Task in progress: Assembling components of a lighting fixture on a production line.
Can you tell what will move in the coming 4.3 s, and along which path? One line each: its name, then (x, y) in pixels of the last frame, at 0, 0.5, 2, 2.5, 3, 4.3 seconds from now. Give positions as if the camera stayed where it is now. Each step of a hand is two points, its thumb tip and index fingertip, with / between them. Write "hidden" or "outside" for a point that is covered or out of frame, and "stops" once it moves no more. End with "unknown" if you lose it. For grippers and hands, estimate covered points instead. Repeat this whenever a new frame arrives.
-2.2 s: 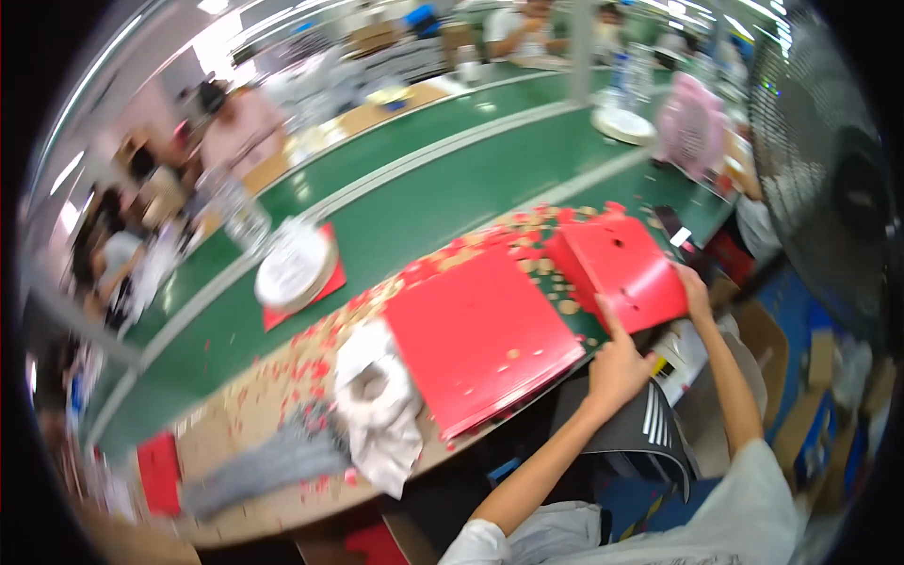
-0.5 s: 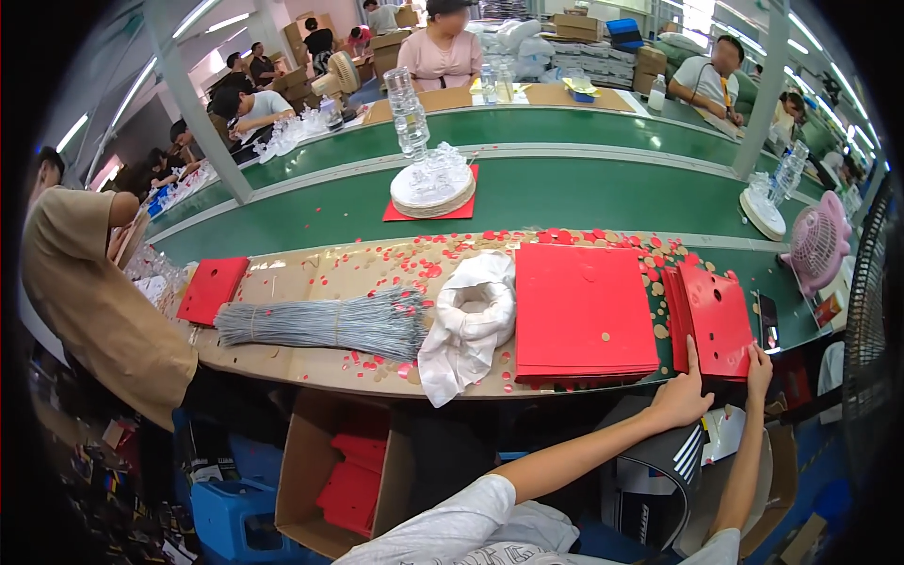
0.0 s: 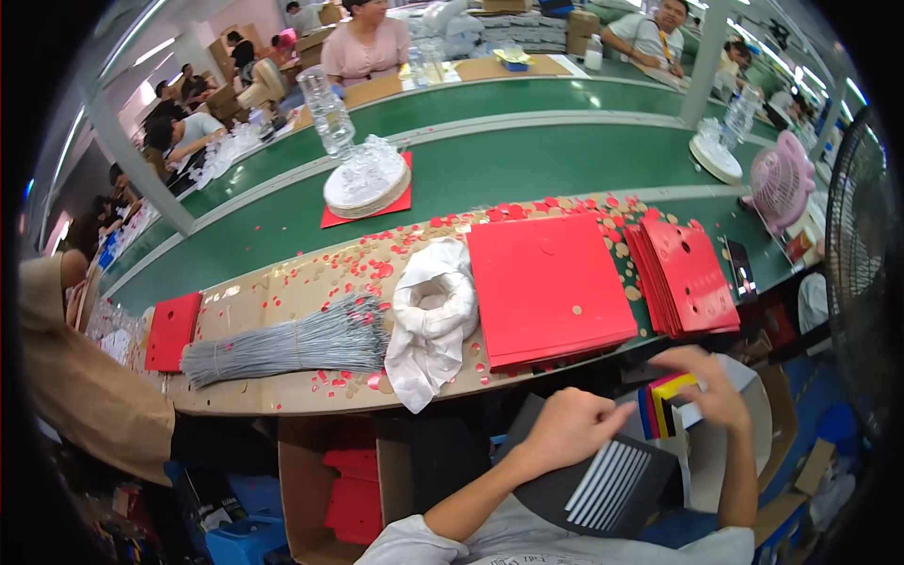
black sheet of adhesive foam pads: (593, 476) (543, 462) (516, 410) (498, 400) (512, 413) (523, 462)
left hand: (631, 406)/(606, 426) (509, 449)/(505, 444) (473, 398)/(486, 399) (454, 388)/(473, 385) (482, 395)/(496, 391) (535, 439)/(531, 437)
right hand: (677, 391)/(667, 363) (569, 454)/(551, 423) (546, 470)/(534, 464) (548, 466)/(525, 456) (556, 467)/(547, 459) (574, 346)/(579, 338)

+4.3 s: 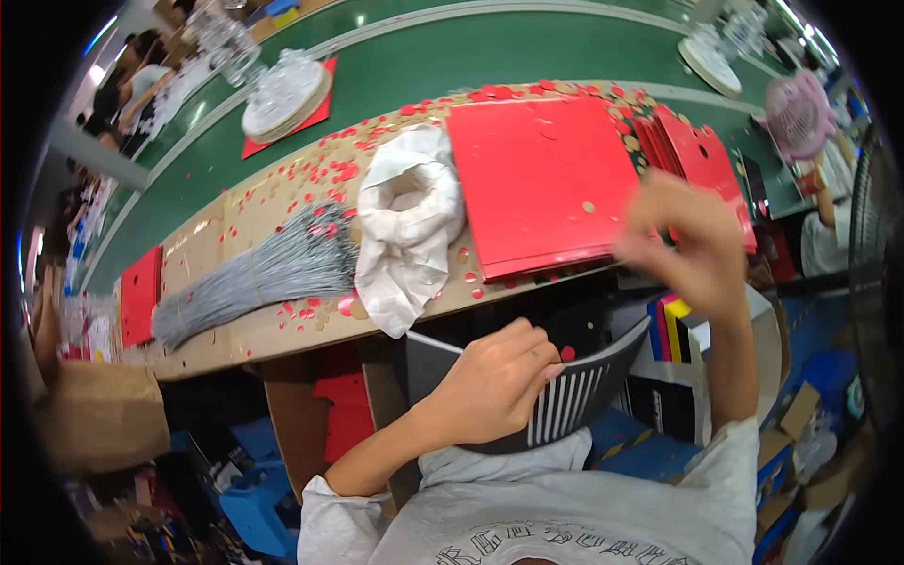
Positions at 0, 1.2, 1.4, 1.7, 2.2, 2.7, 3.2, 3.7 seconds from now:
black sheet of adhesive foam pads: (537, 398) (552, 323) stops
glossy red cardboard sheet: (544, 177) (544, 177) (544, 177) (544, 177) (544, 177) (544, 177) (558, 157) (562, 159)
left hand: (549, 366)/(543, 364) (531, 289)/(521, 274) (532, 292)/(522, 279) stops
right hand: (608, 255)/(614, 244) (527, 191)/(531, 171) (538, 182)/(541, 152) (550, 162)/(548, 130) (538, 148)/(544, 108) (557, 132)/(547, 97) (545, 101)/(540, 73) (548, 99)/(558, 79)

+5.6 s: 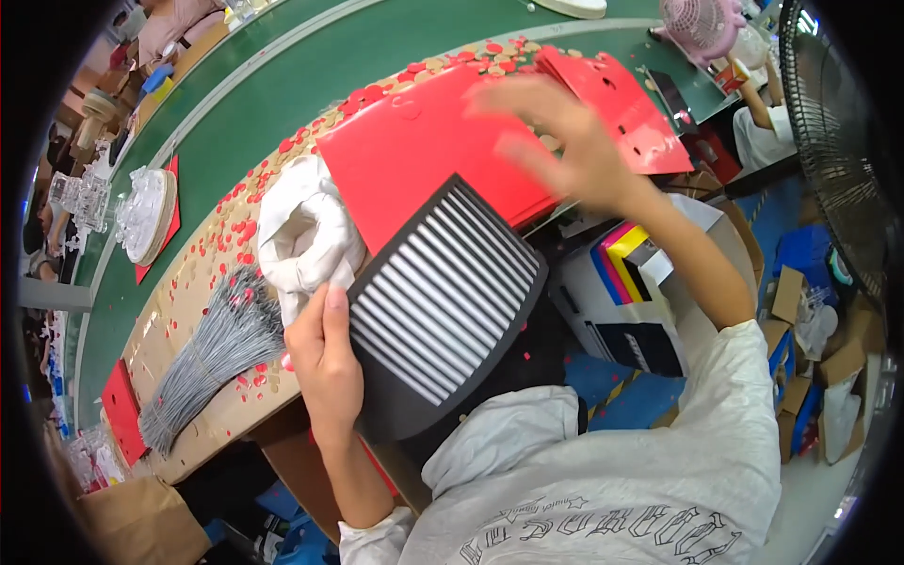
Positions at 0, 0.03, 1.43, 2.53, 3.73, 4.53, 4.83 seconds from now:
black sheet of adhesive foam pads: (435, 304) (434, 310) (492, 360) (496, 366) (401, 391) stops
left hand: (341, 283)/(350, 316) (343, 282)/(352, 314) (459, 356)/(458, 275) (467, 353)/(463, 302) (454, 330)/(438, 233) stops
right hand: (551, 115)/(531, 86) (520, 178)/(493, 149) (511, 343)/(507, 332) (512, 347)/(504, 333) (428, 200)/(437, 186) (421, 153)/(407, 130) (449, 138)/(433, 116)

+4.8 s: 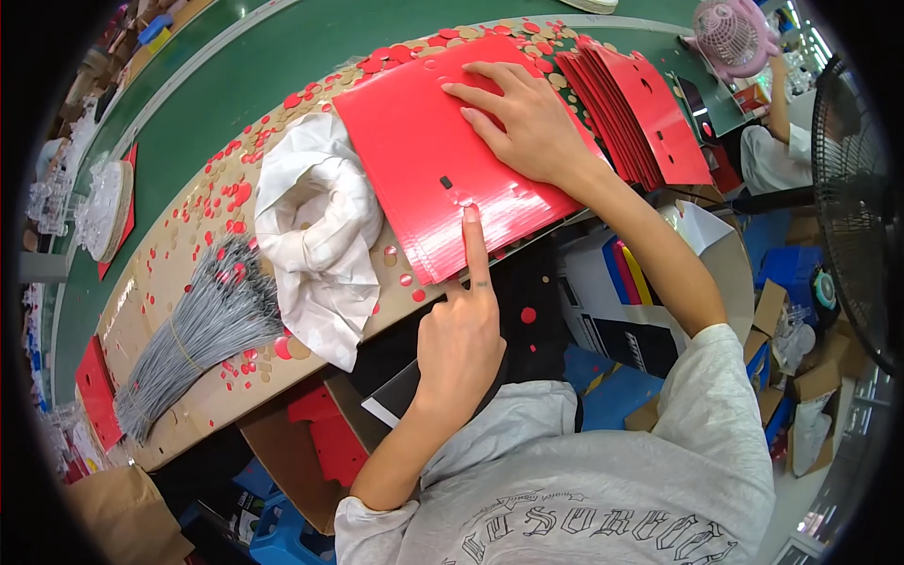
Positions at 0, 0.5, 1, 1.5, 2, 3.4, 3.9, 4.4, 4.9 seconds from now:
black sheet of adhesive foam pads: (410, 388) (410, 388) (410, 388) (410, 388) (410, 388) (516, 357) (517, 359) (517, 361) (401, 382)
glossy red cardboard sheet: (455, 153) (455, 153) (455, 153) (476, 136) (514, 49) (668, 114) stops
small black foam pad: (446, 182) (446, 182) (446, 182) (448, 180) (473, 101) (688, 148) (688, 148) (688, 148) hidden
left hand: (465, 320)/(459, 217) (466, 318)/(459, 217) (469, 316)/(461, 215) (470, 315)/(458, 215) (473, 336)/(475, 246) (507, 341)/(510, 265) (510, 336)/(506, 271) (504, 330)/(501, 268) (473, 314)/(468, 216)
right hand: (473, 110)/(458, 84) (455, 95)/(444, 67) (451, 75)/(446, 43) (452, 57)/(440, 34) outside (561, 347)/(566, 330) (554, 347)/(557, 334) (552, 344)/(554, 331) (454, 174)/(458, 167)

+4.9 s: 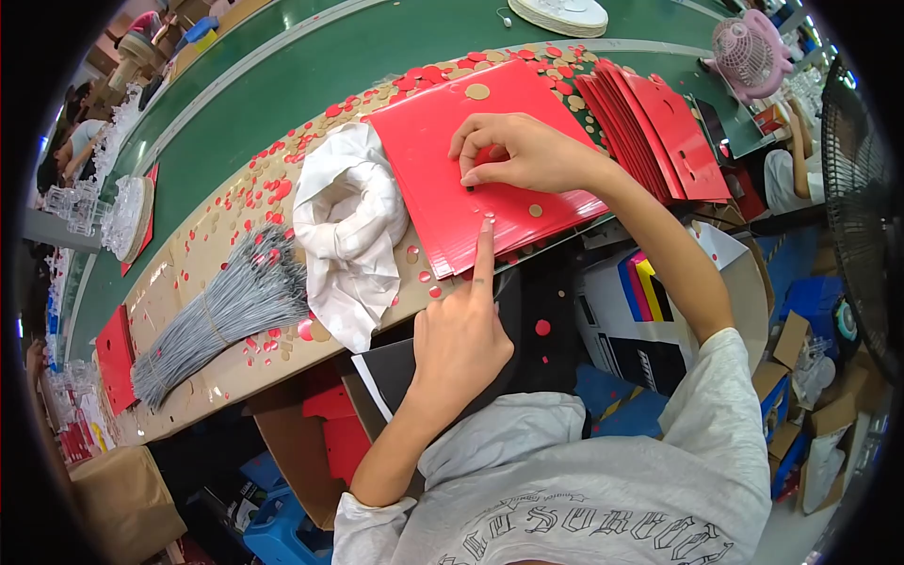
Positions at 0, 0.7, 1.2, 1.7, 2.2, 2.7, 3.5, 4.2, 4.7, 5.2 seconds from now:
black sheet of adhesive foam pads: (403, 374) (403, 374) (403, 374) (403, 374) (403, 374) (403, 374) (403, 374) (537, 384) (518, 379) (468, 258)
glossy red cardboard sheet: (480, 162) (480, 162) (480, 162) (491, 164) (488, 149) (481, 150) (513, 138) (665, 128) (675, 130) (675, 130)
small black foam pad: (468, 186) (464, 192) (464, 192) (464, 192) (461, 192) (456, 192) (494, 188) (669, 143) (685, 146) (738, 161)
left hand: (483, 314)/(481, 222) (477, 317)/(478, 223) (477, 316)/(474, 221) (479, 316)/(478, 220) (478, 317)/(474, 222) (470, 312)/(467, 219) (475, 305)/(477, 220) (500, 378)/(523, 332) (456, 372)/(457, 312) (376, 267)/(344, 183)
right hand: (469, 183)/(474, 177) (475, 146)/(469, 118) (469, 117)/(468, 98) (481, 99)/(456, 71) (471, 77)/(442, 46) (474, 69)/(459, 36) (507, 56)/(485, 13) (666, 91)/(646, 64) (630, 117)/(614, 74) (540, 293)/(504, 275)

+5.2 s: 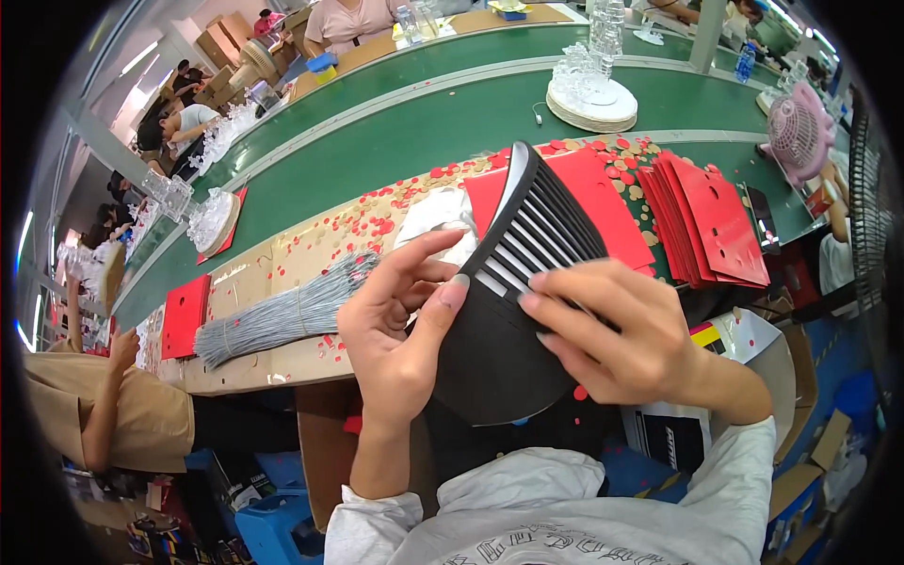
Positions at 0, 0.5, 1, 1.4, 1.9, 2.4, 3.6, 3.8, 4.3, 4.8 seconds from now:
black sheet of adhesive foam pads: (516, 297) (455, 407) (493, 405) (516, 411) (523, 391) (506, 461) (495, 378) stops
left hand: (455, 285)/(446, 230) (488, 324)/(465, 226) (516, 328)/(498, 228) (522, 351)/(516, 270) (549, 318)/(549, 261) (579, 404)/(586, 395) (558, 342)/(535, 278) (555, 341)/(536, 277) (550, 345)/(537, 281) (547, 341)/(534, 276)
right hand: (562, 329)/(532, 304) (552, 341)/(541, 320) (588, 322)/(574, 306) (572, 364)/(567, 362) (611, 344)/(615, 335) unknown

